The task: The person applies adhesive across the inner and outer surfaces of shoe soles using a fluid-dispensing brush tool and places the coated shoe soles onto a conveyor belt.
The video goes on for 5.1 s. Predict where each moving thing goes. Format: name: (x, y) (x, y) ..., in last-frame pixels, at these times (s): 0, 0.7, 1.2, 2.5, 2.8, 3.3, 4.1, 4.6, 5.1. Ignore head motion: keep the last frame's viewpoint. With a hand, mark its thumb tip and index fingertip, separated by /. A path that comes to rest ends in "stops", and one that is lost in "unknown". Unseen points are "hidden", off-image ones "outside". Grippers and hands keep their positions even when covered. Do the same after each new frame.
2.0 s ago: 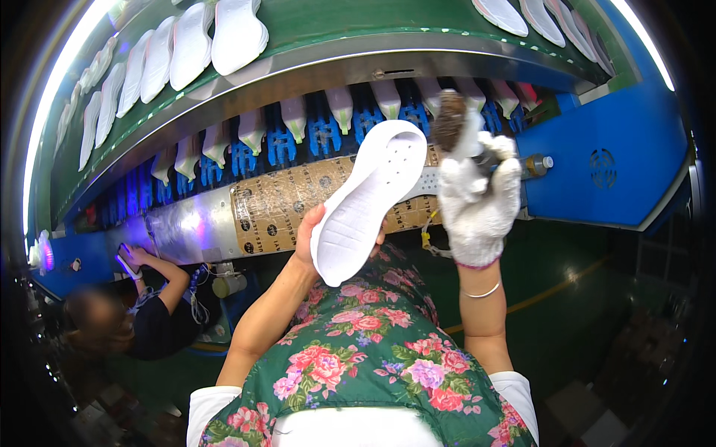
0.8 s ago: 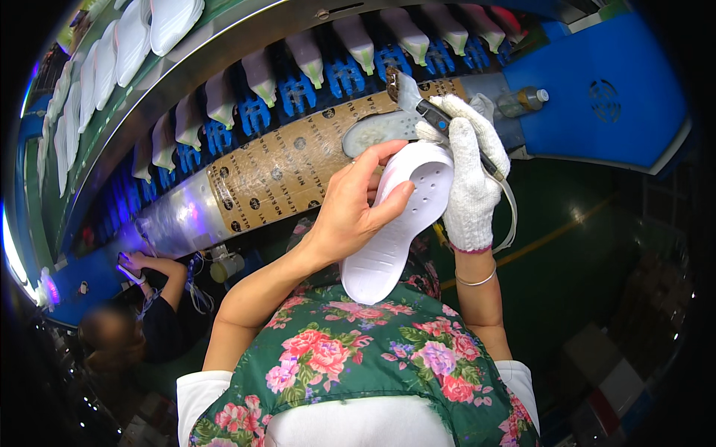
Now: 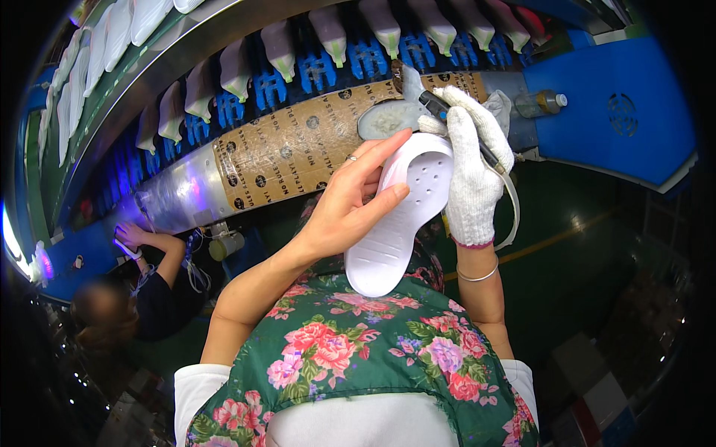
adhesive brush tool with hose: (434, 105) (426, 105) (419, 106) (420, 108) (437, 110) (468, 128) (417, 135) (432, 106) (300, 166)
white shoe sole: (398, 215) (391, 217) (388, 219) (389, 220) (398, 215) (408, 94) outside stops
white shoe sole: outside outside outside outside outside outside outside (180, 187) (288, 210)
left hand: (406, 189)/(407, 134) (389, 155)/(399, 135) (386, 182)/(394, 133) (395, 175)/(392, 134) (383, 222)/(396, 160) (370, 152)/(433, 94) outside (117, 178)/(124, 147) (248, 188)/(320, 170)
right hand: (458, 113)/(452, 91) (444, 115)/(440, 95) (435, 116)/(433, 95) (440, 117)/(435, 98) (459, 116)/(449, 98) (490, 128)/(479, 118) (434, 133)/(427, 126) (450, 113)/(442, 94) (314, 170)/(306, 146)

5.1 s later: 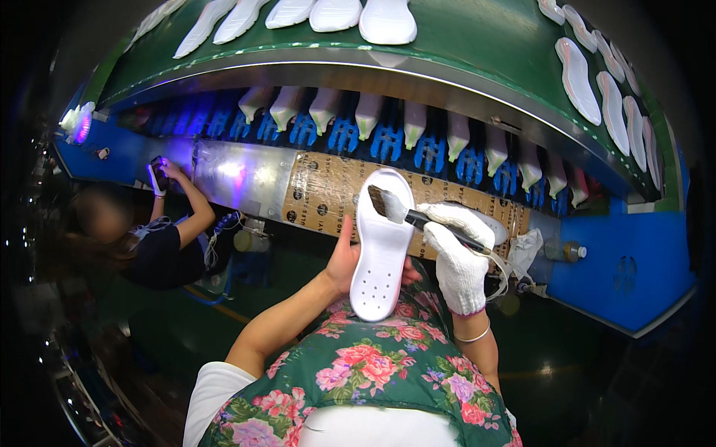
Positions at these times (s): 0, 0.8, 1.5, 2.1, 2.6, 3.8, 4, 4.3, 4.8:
adhesive brush tool with hose: (421, 220) (405, 202) (387, 203) (363, 218) (345, 245) (355, 231) (377, 222) (423, 184) (396, 206)
white shoe sole: (380, 246) (383, 227) (362, 197) (328, 154) (350, 146) (378, 196) (374, 187) (376, 183) (379, 194)
left hand: (341, 211)/(407, 230) (343, 195)/(412, 201) (307, 171)/(373, 158) (282, 147)/(368, 148) (301, 118)/(383, 134) (410, 169)/(398, 178) (391, 145)/(405, 168) (364, 155)/(406, 173) (349, 173)/(383, 164)
right hand: (429, 229)/(433, 209) (413, 219)/(415, 201) (389, 241)/(384, 220) (362, 251)/(356, 240) (361, 260)/(350, 243) (361, 253)/(354, 240) (388, 229)/(386, 216) (433, 191)/(433, 179) (403, 220)/(405, 207)

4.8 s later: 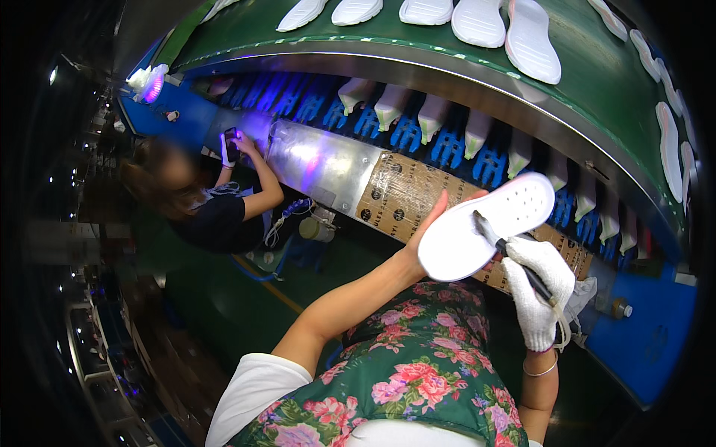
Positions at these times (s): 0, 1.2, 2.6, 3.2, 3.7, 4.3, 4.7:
adhesive brush tool with hose: (506, 248) (473, 224) (479, 245) (480, 257) (457, 271) (537, 243) (544, 298)
white shoe sole: (486, 227) (475, 198) (482, 174) (520, 194) (528, 209) (503, 218) (619, 142)
left hand: (456, 196)/(491, 193) (434, 211)/(500, 223) (424, 163)/(497, 166) (453, 147)/(517, 169) (481, 155)/(532, 197) (472, 178)/(515, 212) (605, 103)/(629, 133)
right hand: (509, 264)/(515, 252) (477, 264)/(492, 233) (477, 269)/(481, 254) (478, 284)/(480, 269) (460, 296)/(462, 281) (528, 262)/(538, 251) (550, 305)/(555, 295)

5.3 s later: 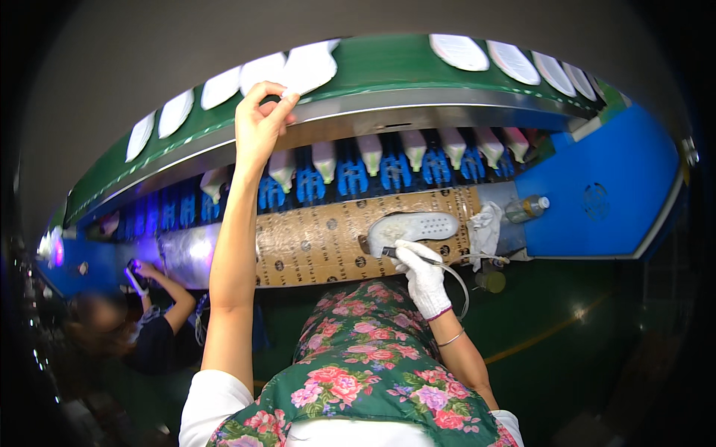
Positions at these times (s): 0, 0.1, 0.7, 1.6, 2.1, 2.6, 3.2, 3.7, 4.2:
adhesive brush tool with hose: (392, 253) (403, 240) (319, 257) (282, 269) (293, 244) (275, 289) (279, 299) (288, 284) (288, 291)
white shoe sole: (307, 69) (279, 105) (310, 309) (296, 273) (268, 266) (249, 241) (239, 227) (269, 217) (295, 242)
left hand: (295, 97)/(289, 94) (228, 143)/(223, 128) (284, 245)/(314, 238) (271, 255)/(320, 231) (244, 256)/(305, 232) (218, 249)/(283, 223) (205, 235)/(266, 208) (231, 200)/(302, 195) (304, 197)/(332, 215)
right hand: (402, 249)/(400, 242) (412, 240)/(408, 232) (330, 264)/(326, 248) (298, 284)/(284, 277) (304, 262)/(300, 250) (296, 303)/(276, 298) (297, 313)/(279, 306) (308, 302)/(287, 294) (306, 306)/(286, 300)

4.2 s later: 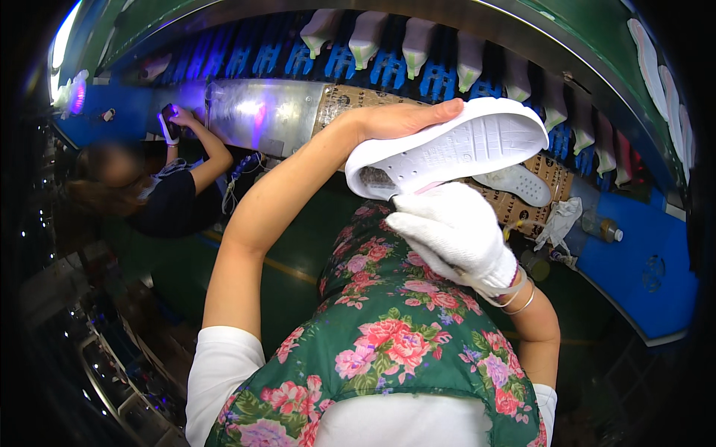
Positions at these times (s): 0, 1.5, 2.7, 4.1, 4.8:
adhesive brush tool with hose: (401, 203) (482, 165) (464, 148) (442, 154) (421, 198)
white shoe sole: (447, 148) (437, 132) (422, 142) (422, 105) (414, 91)
left hand: (465, 95)/(463, 127) (421, 74)/(471, 125) (369, 135)/(443, 123) (369, 106)/(458, 115) (346, 87)/(447, 81)
right hand: (411, 229)/(399, 217) (501, 172)/(496, 152) (464, 198)/(472, 159) (447, 190)/(447, 173) (426, 221)/(425, 210)

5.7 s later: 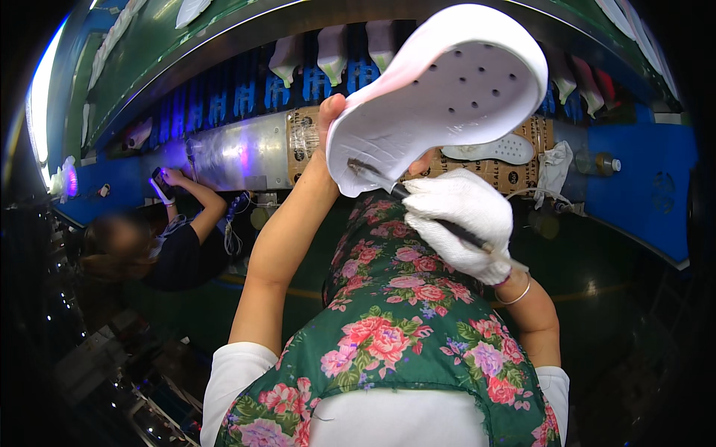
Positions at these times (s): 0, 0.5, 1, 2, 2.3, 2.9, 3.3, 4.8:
adhesive brush tool with hose: (401, 192) (395, 218) (489, 184) (470, 162) (498, 147) (391, 172) (377, 135) (314, 180)
white shoe sole: (434, 101) (421, 93) (439, 112) outside stops
white shoe sole: hidden hidden outside outside (269, 85) (376, 212) (348, 168) (281, 127)
left hand: (320, 99)/(433, 89) (329, 81)/(421, 78) (379, 105)/(454, 104) outside (164, 94)/(167, 73) (326, 181)/(407, 197) (289, 152)/(390, 153) (247, 138)/(338, 100)
right hand: (416, 223)/(412, 204) (411, 233)/(407, 216) (502, 200)/(504, 178) (483, 165)/(479, 155) (513, 155)/(510, 141) (408, 188)/(408, 166) (395, 163)/(398, 136) (338, 202)/(319, 186)

